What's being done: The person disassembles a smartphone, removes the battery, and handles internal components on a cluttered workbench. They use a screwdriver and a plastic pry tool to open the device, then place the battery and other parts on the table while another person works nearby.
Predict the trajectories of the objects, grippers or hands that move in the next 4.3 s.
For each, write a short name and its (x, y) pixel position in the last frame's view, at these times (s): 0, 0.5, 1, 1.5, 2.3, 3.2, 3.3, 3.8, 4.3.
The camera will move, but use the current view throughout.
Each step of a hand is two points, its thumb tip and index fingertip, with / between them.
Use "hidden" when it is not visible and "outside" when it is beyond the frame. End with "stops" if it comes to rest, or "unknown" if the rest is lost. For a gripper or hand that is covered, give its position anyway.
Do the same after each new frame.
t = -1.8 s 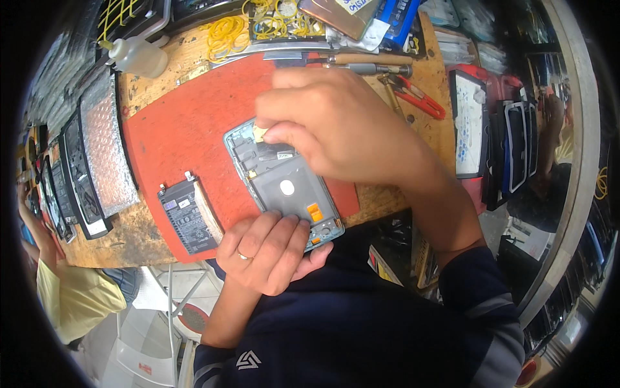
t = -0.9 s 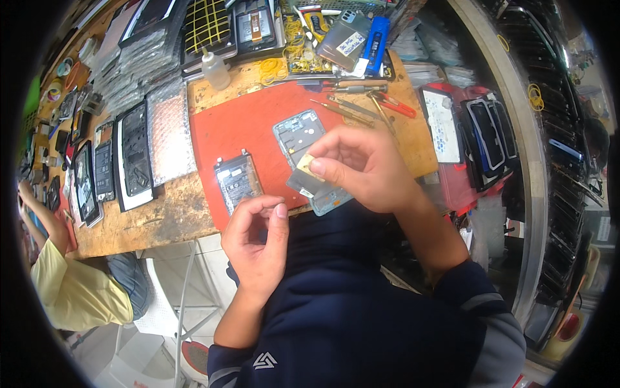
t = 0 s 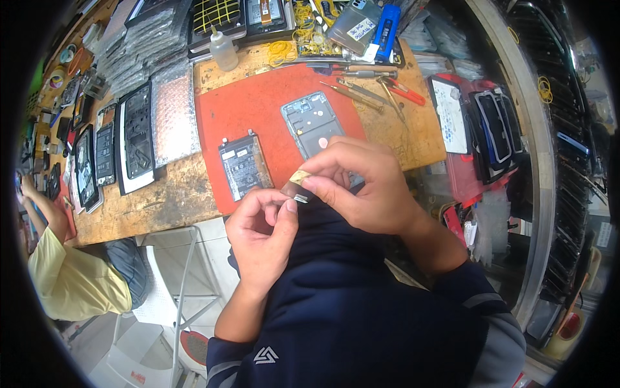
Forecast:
thin metal pry blade with yellow tape: (298, 185) (296, 185) (323, 154) (333, 142) (341, 138) (341, 138) (343, 135) (267, 145) (264, 148)
small white printed sticker: (300, 199) (295, 199) (287, 199) (255, 232) (229, 191) (200, 174) (203, 174) (223, 165) (224, 172)
left hand: (294, 203)/(291, 199) (290, 205)/(287, 203) (278, 203)/(275, 203) (247, 233)/(241, 238) (219, 194)/(225, 202) (192, 177)/(195, 180) (196, 178)/(199, 180) (214, 171)/(216, 173) (216, 174)/(216, 177)
right hand: (307, 183)/(304, 173) (307, 185)/(304, 174) (333, 151)/(333, 142) (341, 139)/(340, 131) (328, 186)/(328, 159) (368, 140)/(375, 124) (352, 135)/(357, 119) (270, 141)/(271, 137) (266, 142)/(271, 140)

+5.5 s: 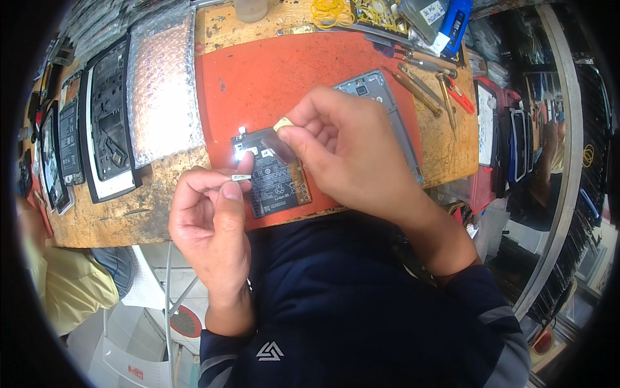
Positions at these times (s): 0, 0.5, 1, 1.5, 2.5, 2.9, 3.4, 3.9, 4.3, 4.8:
thin metal pry blade with yellow tape: (281, 139) (274, 139) (272, 139) (270, 138) (392, 154) (401, 154) stops
small white printed sticker: (240, 178) (240, 178) (240, 178) (238, 178) (236, 171) (226, 185) (237, 193) (249, 197) (234, 195) (255, 216)
black phone battery: (272, 174) (272, 174) (272, 174) (272, 174) (272, 174) (272, 174) (272, 174) (272, 174) (272, 174) (285, 177)
metal tweezers: hidden hidden hidden hidden hidden hidden (345, 31) (345, 31) (344, 47) outside
small white label scrap: (267, 152) (266, 155) (264, 156) (262, 157) (387, 167) stops
left hand: (229, 185)/(225, 183) (229, 185)/(225, 183) (229, 184)/(228, 184) (224, 184)/(222, 182) (221, 177)/(226, 181) (217, 188)/(219, 197) (225, 198)/(226, 206) (233, 204)/(240, 211) (219, 204)/(226, 208) (245, 224)/(246, 225)
right hand: (285, 132)/(295, 129) (279, 131)/(289, 131) (277, 130)/(287, 132) (275, 127)/(285, 127) (395, 142)/(394, 136) (458, 112)/(459, 111) (453, 77)/(453, 69) (391, 41)/(388, 27) (384, 46)/(381, 35) (410, 16)/(407, 1)

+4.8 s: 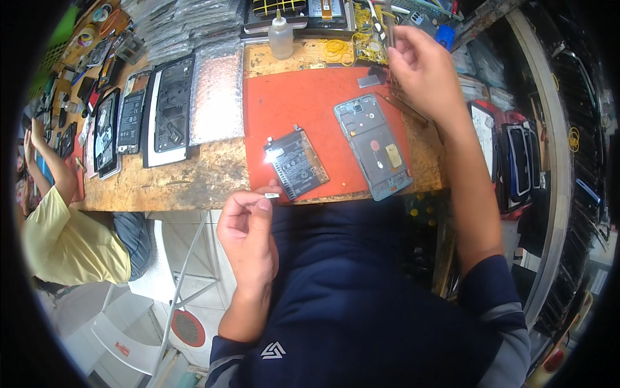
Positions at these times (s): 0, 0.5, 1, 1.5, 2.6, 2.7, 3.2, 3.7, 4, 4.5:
small white printed sticker: (271, 195) (271, 183) (286, 181) (289, 185) (295, 149) (293, 153) (294, 159) stops
metal tweezers: (390, 31) (431, 123) (426, 153) (375, 163) (355, 104) (351, 104) (348, 112) (346, 111) (346, 111) (357, 103)
left hand: (263, 200)/(264, 201) (255, 187)/(261, 193) (272, 187)/(276, 196) (276, 190)/(279, 197) (267, 182)/(265, 176) (274, 181)/(272, 175) (284, 190)/(284, 179) (285, 191)/(285, 179) (286, 192)/(286, 175) (288, 191)/(285, 170)
right hand: (392, 50)/(390, 39) (415, 129)/(423, 79) (410, 157)/(423, 143) (357, 163)/(362, 153) (332, 113)/(337, 107) (328, 115)/(332, 109) (330, 127)/(335, 120) stops

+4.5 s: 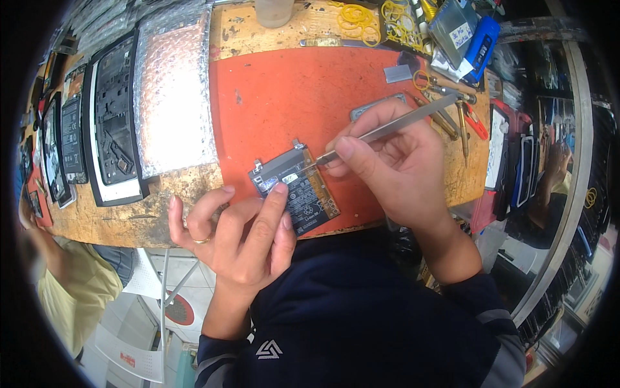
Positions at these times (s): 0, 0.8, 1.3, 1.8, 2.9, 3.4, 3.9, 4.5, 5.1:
small white printed sticker: (291, 178) (293, 176) (288, 176) (282, 174) (307, 267) (309, 265) (323, 265) (314, 257) (314, 258)
black phone battery: (295, 191) (295, 191) (295, 191) (287, 187) (308, 272) (302, 269) (318, 273) (311, 264) (316, 266)
metal tweezers: (400, 127) (437, 120) (452, 90) (452, 120) stops
left hand: (282, 217)/(277, 190) (288, 216)/(284, 180) (258, 218)/(210, 197) (287, 224)/(263, 213) (273, 268)/(270, 240) (288, 261)/(277, 247) (302, 261)/(290, 244) (298, 255)/(289, 235) (289, 258)/(290, 228)

